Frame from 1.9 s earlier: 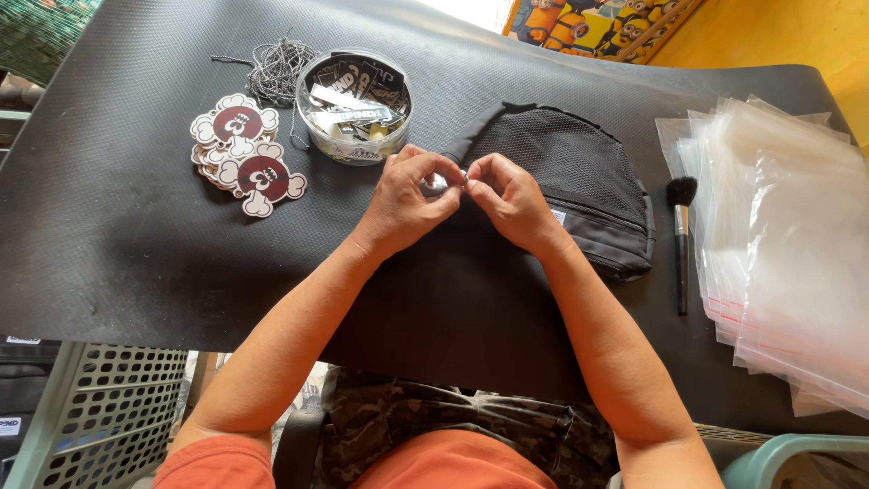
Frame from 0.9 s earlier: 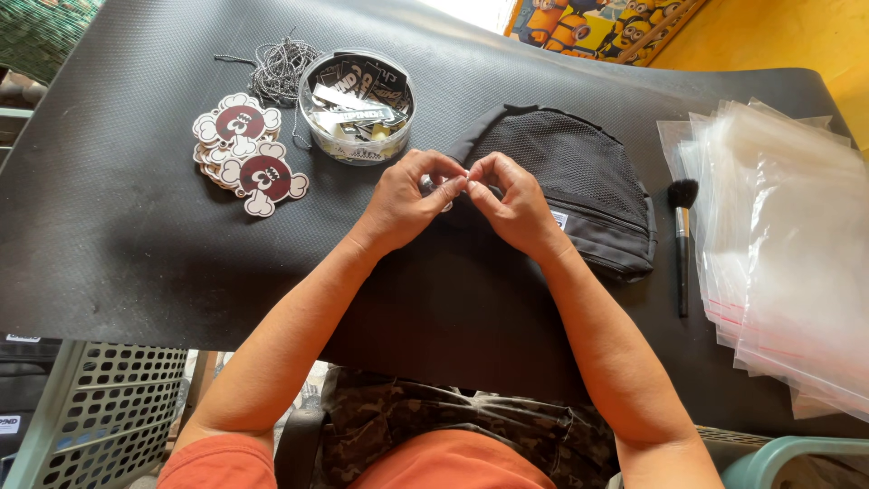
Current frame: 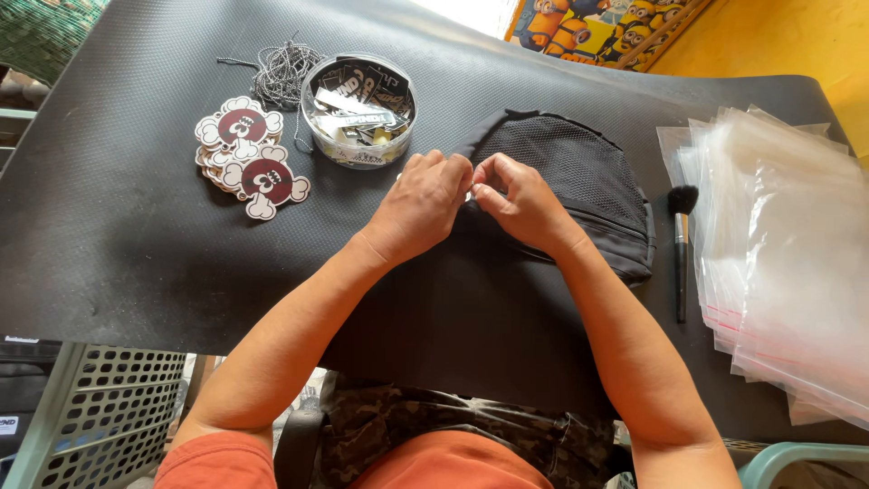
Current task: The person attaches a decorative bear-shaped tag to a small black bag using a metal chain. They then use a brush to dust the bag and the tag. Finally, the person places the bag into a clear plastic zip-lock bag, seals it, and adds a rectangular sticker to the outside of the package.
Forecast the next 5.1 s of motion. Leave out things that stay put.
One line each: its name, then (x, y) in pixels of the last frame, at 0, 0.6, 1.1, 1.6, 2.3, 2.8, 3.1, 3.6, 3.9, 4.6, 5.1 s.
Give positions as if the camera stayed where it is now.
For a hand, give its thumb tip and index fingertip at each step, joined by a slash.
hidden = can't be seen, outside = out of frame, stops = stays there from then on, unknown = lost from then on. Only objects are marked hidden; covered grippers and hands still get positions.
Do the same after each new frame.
left hand: (469, 182)/(462, 186) (463, 181)/(457, 184) (460, 185)/(457, 187) (457, 188)/(470, 183) (458, 204)/(454, 189) (458, 197)/(458, 190) (461, 194)/(461, 187) (466, 190)/(467, 183) (466, 185)/(466, 181) (461, 175)/(457, 171) (458, 176)/(458, 176)
right hand: (476, 189)/(478, 185) (470, 187)/(472, 180) (464, 189)/(469, 183) (470, 192)/(470, 188) (466, 192)/(467, 188) (466, 191)/(465, 187) (465, 190)/(465, 186) (469, 190)/(467, 183) (470, 190)/(467, 182) (453, 188)/(456, 181) (444, 197)/(451, 195)

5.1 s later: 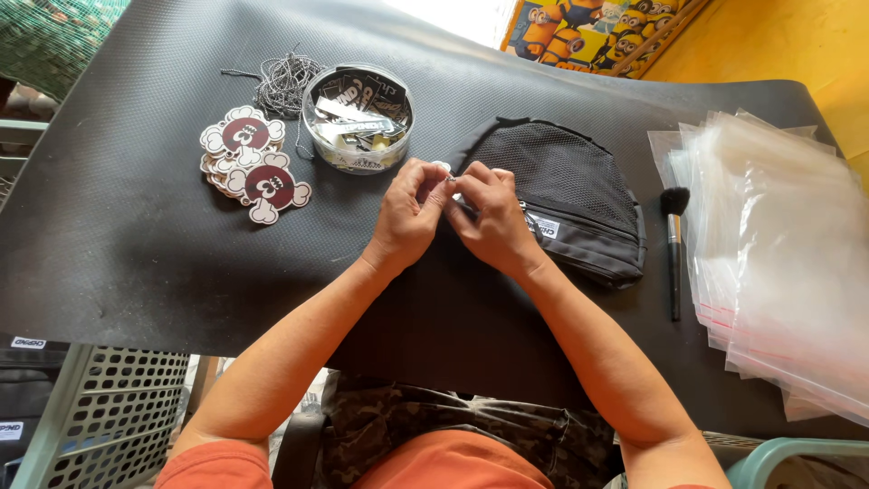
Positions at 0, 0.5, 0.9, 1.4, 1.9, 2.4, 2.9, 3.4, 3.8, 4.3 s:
maroon and white bear-shaped tag: (436, 182) (433, 185) (468, 186) (471, 191) (480, 170) (491, 189) stops
black makeup brush: (673, 249) (673, 249) (673, 249) (673, 249) (673, 249) (673, 249) (691, 204) (584, 139) (542, 170) (571, 159)
left hand: (454, 179)/(454, 179) (465, 199)/(460, 188) (453, 191)/(440, 169) (453, 195)/(436, 194) (470, 159)/(462, 159) (470, 171)/(445, 166) (481, 162)/(463, 144) (481, 149)/(460, 147) (464, 143)/(460, 149) (468, 140)/(462, 150)
right hand: (440, 200)/(448, 198) (458, 186)/(452, 169) (491, 205)/(502, 191) (505, 265)/(510, 219) (551, 232)/(568, 201) (626, 211)/(637, 192) (700, 234)/(700, 215) (610, 160)/(612, 150) (571, 175)/(561, 171) (589, 170)/(580, 166)

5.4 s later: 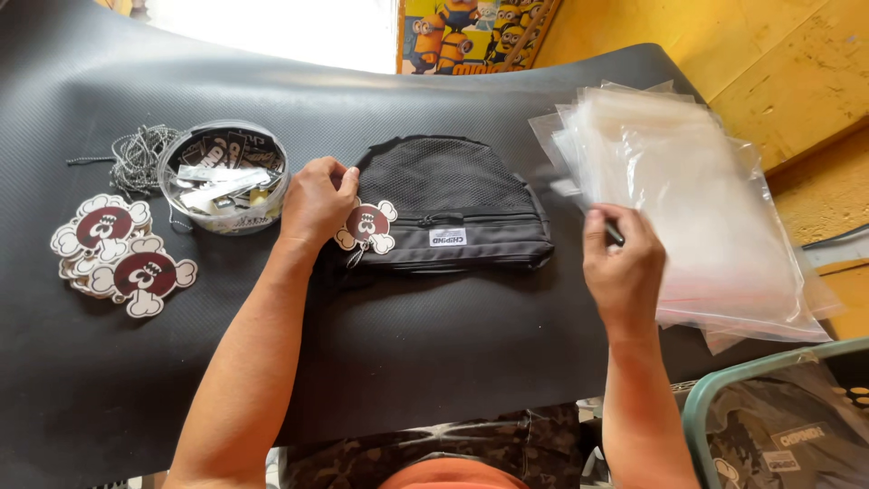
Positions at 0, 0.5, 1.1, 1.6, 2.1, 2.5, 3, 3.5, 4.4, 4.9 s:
maroon and white bear-shaped tag: (367, 224) (367, 224) (367, 224) (367, 224) (367, 224) (367, 224) (367, 224) (367, 224) (367, 224) (378, 240)
black makeup brush: (587, 208) (567, 205) (536, 237) (559, 217) (470, 200) (446, 169) (553, 234) (470, 239) (565, 176) (599, 173)
left hand: (355, 173)/(350, 180) (404, 195)/(393, 185) (428, 204)/(414, 205) (424, 201)/(412, 192) (364, 255)/(340, 233) (365, 258)/(343, 228) (374, 281)/(354, 235) (355, 259)/(339, 215) (374, 276)/(372, 242) (393, 289)/(374, 239)
right hand: (598, 210)/(595, 210) (593, 228)/(587, 218) (556, 248)/(556, 239) (573, 231)/(576, 222) (498, 206)/(491, 198) (450, 172)/(452, 164) (545, 215)/(543, 213) (506, 242)/(494, 232) (543, 219)/(544, 219) (560, 194)/(591, 186)

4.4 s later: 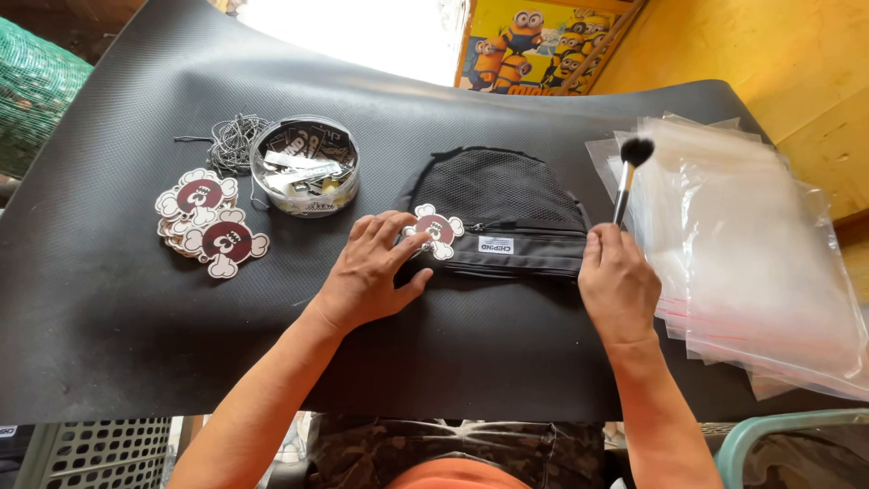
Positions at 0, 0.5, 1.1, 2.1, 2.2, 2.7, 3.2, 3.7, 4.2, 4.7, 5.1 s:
small black bag with mesh pocket: (494, 215) (504, 211) (487, 194) (467, 209) (471, 205) (474, 206) (474, 208) (476, 207) (475, 207) (475, 209) (484, 194)
black makeup brush: (623, 197) (659, 194) (645, 82) (484, 74) (462, 103) (499, 160) (516, 144) (565, 193) (501, 238) (604, 197) (610, 177)
left hand: (427, 270)/(430, 237) (441, 286)/(430, 236) (434, 210)/(440, 211) (425, 225)/(420, 223) (429, 221)/(418, 225) (425, 226)/(417, 225) (423, 225)/(416, 224) (418, 224)/(417, 222) (418, 226)/(418, 226) (418, 226)/(416, 221) (451, 213)/(451, 189)
right hand: (594, 237)/(595, 237) (616, 213)/(648, 209) (659, 143)/(656, 137) (483, 106)/(481, 98) (493, 101)/(491, 104) (538, 150)/(523, 156) (554, 139)/(544, 144) (591, 174)/(584, 197) (543, 230)/(531, 233) (615, 207)/(617, 198) (628, 217)/(623, 204)

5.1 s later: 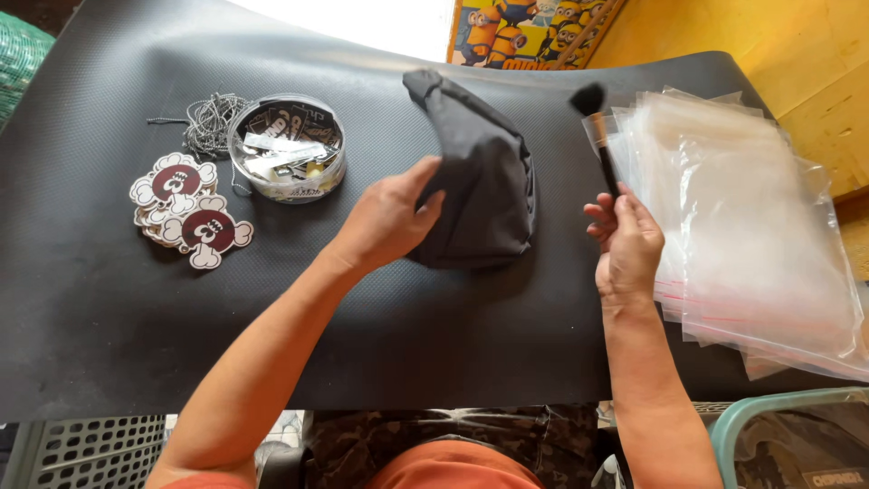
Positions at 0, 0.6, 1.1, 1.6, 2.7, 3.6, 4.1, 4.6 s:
small black bag with mesh pocket: (475, 177) (491, 253) (467, 257) (461, 258) (464, 259) stops
maroon and white bear-shaped tag: hidden (463, 167) (438, 185) stops
black makeup brush: (606, 156) (651, 154) (533, 169) (494, 208) (540, 246) (511, 176) (578, 227) (627, 213)
left hand: (441, 196)/(440, 171) (448, 175)/(455, 176) (390, 205)/(424, 175) (405, 203)/(411, 181) (411, 216)/(410, 195) stops
right hand: (624, 198)/(619, 184) (665, 200)/(658, 182) (578, 194)/(571, 184) (537, 220)/(527, 212) (595, 256)/(574, 261) (544, 192)/(534, 179) (631, 242)/(617, 240) (655, 250)/(659, 229)

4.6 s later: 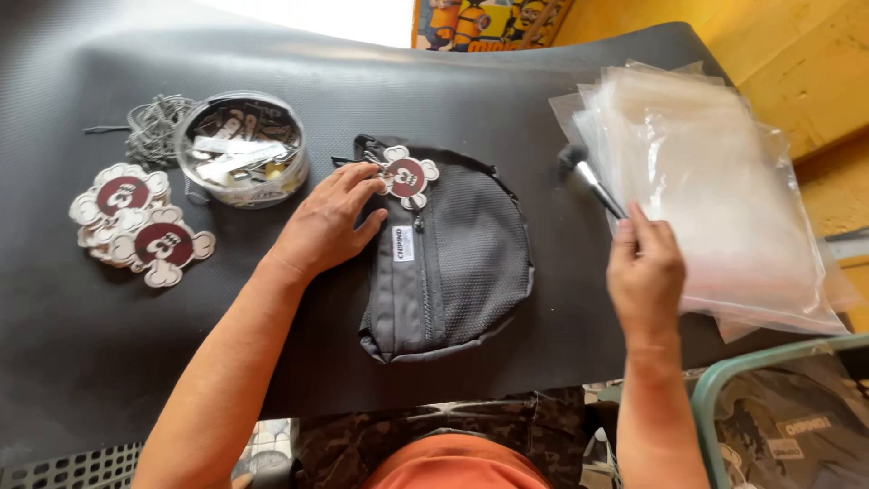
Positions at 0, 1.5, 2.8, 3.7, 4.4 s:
small black bag with mesh pocket: (444, 253) (448, 259) (460, 271) (461, 275) (520, 358)
maroon and white bear-shaped tag: (405, 177) (405, 177) (405, 177) (405, 177) (495, 263)
black makeup brush: (599, 190) (585, 214) stops
clear plastic zip-lock bag: hidden (732, 134) hidden (436, 135) (439, 147)
left hand: (383, 214)/(383, 186) (383, 196)/(390, 175) (416, 89)/(508, 128) (384, 106)/(378, 101) (439, 205)/(417, 167)
right hand: (629, 225)/(632, 204) outside unknown

